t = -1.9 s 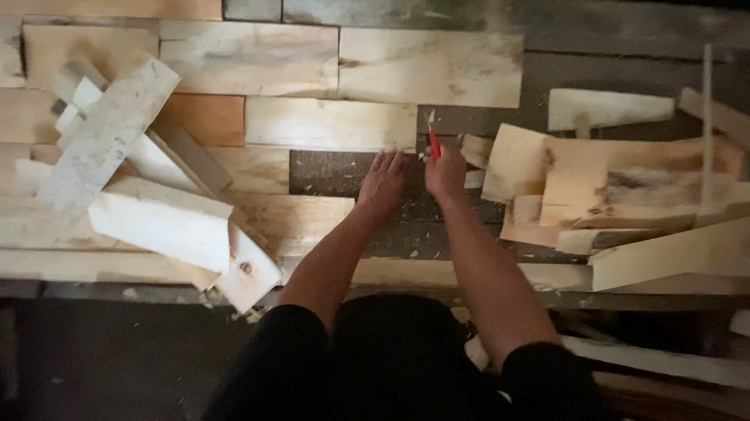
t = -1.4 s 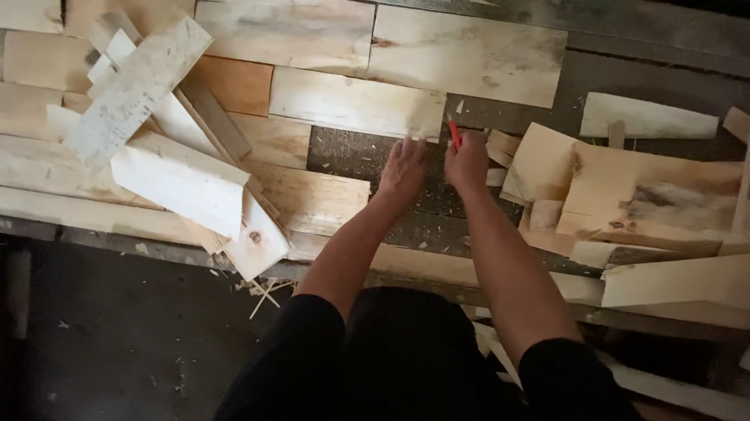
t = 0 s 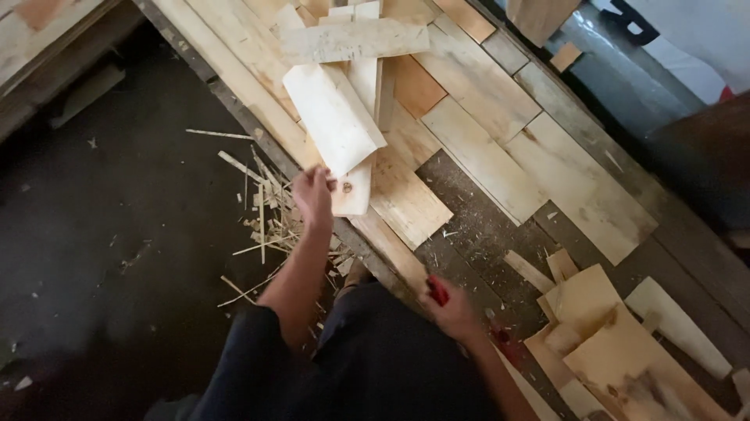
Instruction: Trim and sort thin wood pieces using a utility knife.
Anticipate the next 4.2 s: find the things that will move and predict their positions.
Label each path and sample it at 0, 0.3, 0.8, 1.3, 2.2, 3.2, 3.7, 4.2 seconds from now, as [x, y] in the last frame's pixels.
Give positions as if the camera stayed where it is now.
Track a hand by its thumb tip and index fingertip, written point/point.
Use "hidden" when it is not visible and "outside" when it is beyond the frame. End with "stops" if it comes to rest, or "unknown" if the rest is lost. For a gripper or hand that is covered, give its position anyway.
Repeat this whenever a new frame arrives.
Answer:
red utility knife: [436, 290] [479, 302] [491, 324] [488, 310] [515, 267] [600, 302] [568, 313] [565, 296]
long speckled pale wood slat: [354, 41] [354, 41] [354, 41] [343, 26] [370, 138] [464, 248] [486, 230] [488, 226]
small narrow wood strip: [529, 271] [529, 271] [529, 271] [529, 271] hidden [586, 298] [604, 308] [604, 308]
wide wood sheet with dark stain: [639, 377] [639, 377] [639, 377] [639, 377] [639, 377] [667, 409] stops
short pale wood sheet: [582, 299] [582, 299] [582, 299] [582, 299] [582, 299] [651, 328] stops
left hand: [320, 170]/[325, 168] [289, 91]/[293, 93] [279, 56]/[262, 65] [283, 44]/[285, 47] [290, 132]/[297, 134] [393, 199]/[395, 203] [420, 185]/[420, 189] [426, 179]/[425, 179]
right hand: [421, 297]/[427, 286] [464, 298]/[466, 302] [475, 318]/[476, 326] [480, 304]/[485, 311] [533, 289]/[535, 273] [586, 313]/[610, 307] [554, 297]/[559, 293] [541, 283]/[547, 287]

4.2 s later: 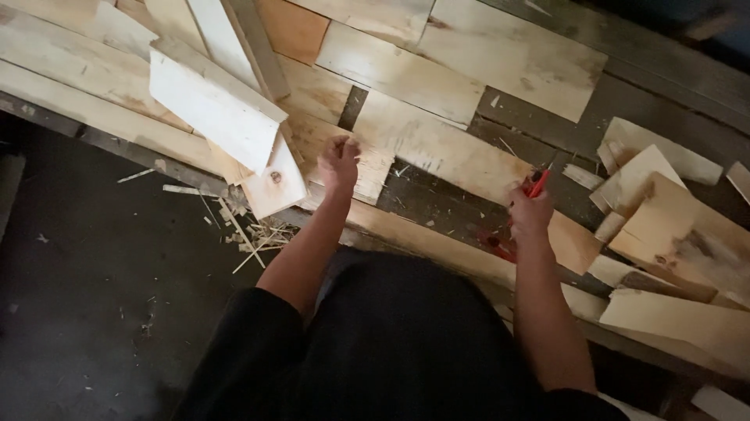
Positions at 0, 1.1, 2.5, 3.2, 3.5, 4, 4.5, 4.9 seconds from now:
red utility knife: [539, 184] [511, 164] [505, 162] [506, 160] [506, 162] [529, 175] [524, 177] [521, 176]
long speckled pale wood slat: [443, 149] [421, 138] [420, 137] [420, 136] [421, 135] [427, 135] stops
left hand: [352, 140]/[351, 140] [342, 159]/[337, 130] [350, 158]/[338, 127] [348, 158]/[339, 129] [352, 158]/[339, 128] [353, 156]/[342, 126] [356, 154]/[342, 126] [356, 155]/[347, 130]
right hand: [512, 183]/[520, 183] [491, 167]/[503, 162] [489, 166]/[498, 160] [489, 165]/[500, 160] [488, 166]/[498, 161] [509, 175]/[515, 170] [505, 178]/[510, 171] [500, 177]/[509, 173]

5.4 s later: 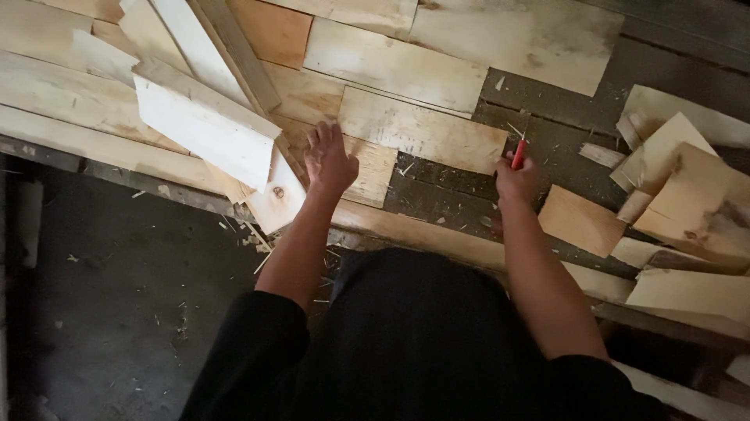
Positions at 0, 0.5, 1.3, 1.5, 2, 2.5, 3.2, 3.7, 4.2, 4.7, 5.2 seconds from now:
red utility knife: [519, 152] [516, 149] [519, 145] [517, 144] [516, 144] [518, 143] [533, 173] [538, 235] [606, 231] [496, 222] [513, 218]
dark red cutter tool: [495, 227] [495, 227] [495, 227] [495, 227] [495, 227] [495, 227] [495, 227] [495, 227] [495, 227] [509, 237] [525, 249]
left hand: [349, 158]/[332, 125] [349, 158]/[331, 125] [348, 159]/[330, 125] [347, 161]/[330, 127] [347, 158]/[329, 125] [345, 159]/[325, 124] [337, 159]/[320, 124] [377, 192]/[360, 169] [412, 234]/[408, 222] [423, 266]/[419, 255] [423, 280]/[421, 267]
right hand: [499, 159]/[510, 156] [494, 154]/[505, 156] [506, 157]/[514, 158] [503, 160]/[509, 162] [495, 157]/[504, 156] [494, 152]/[503, 154] [513, 166]/[514, 169] [528, 232]/[535, 230] [602, 239]/[618, 224] [498, 236]/[504, 217] [506, 228]/[522, 209]

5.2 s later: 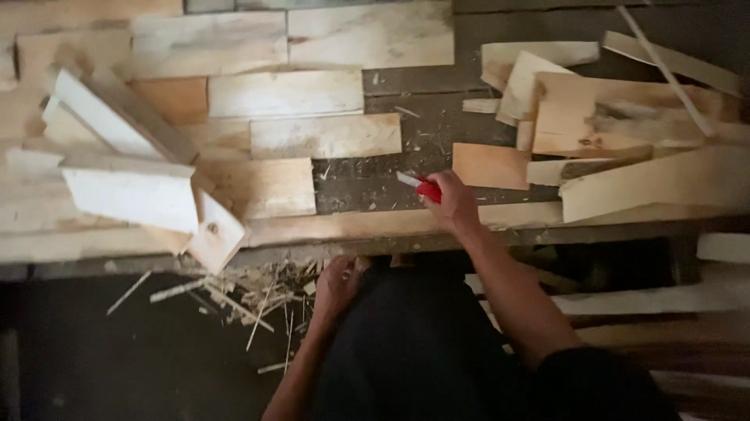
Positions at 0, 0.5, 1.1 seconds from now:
red utility knife: [424, 188] [496, 210] [676, 199]
dark red cutter tool: [458, 216] [472, 220] [640, 200]
left hand: [360, 265]/[357, 256] [382, 259]/[382, 245] [418, 243]/[413, 231]
right hand: [421, 199]/[429, 179] [478, 210]/[478, 206] [668, 186]/[669, 203]

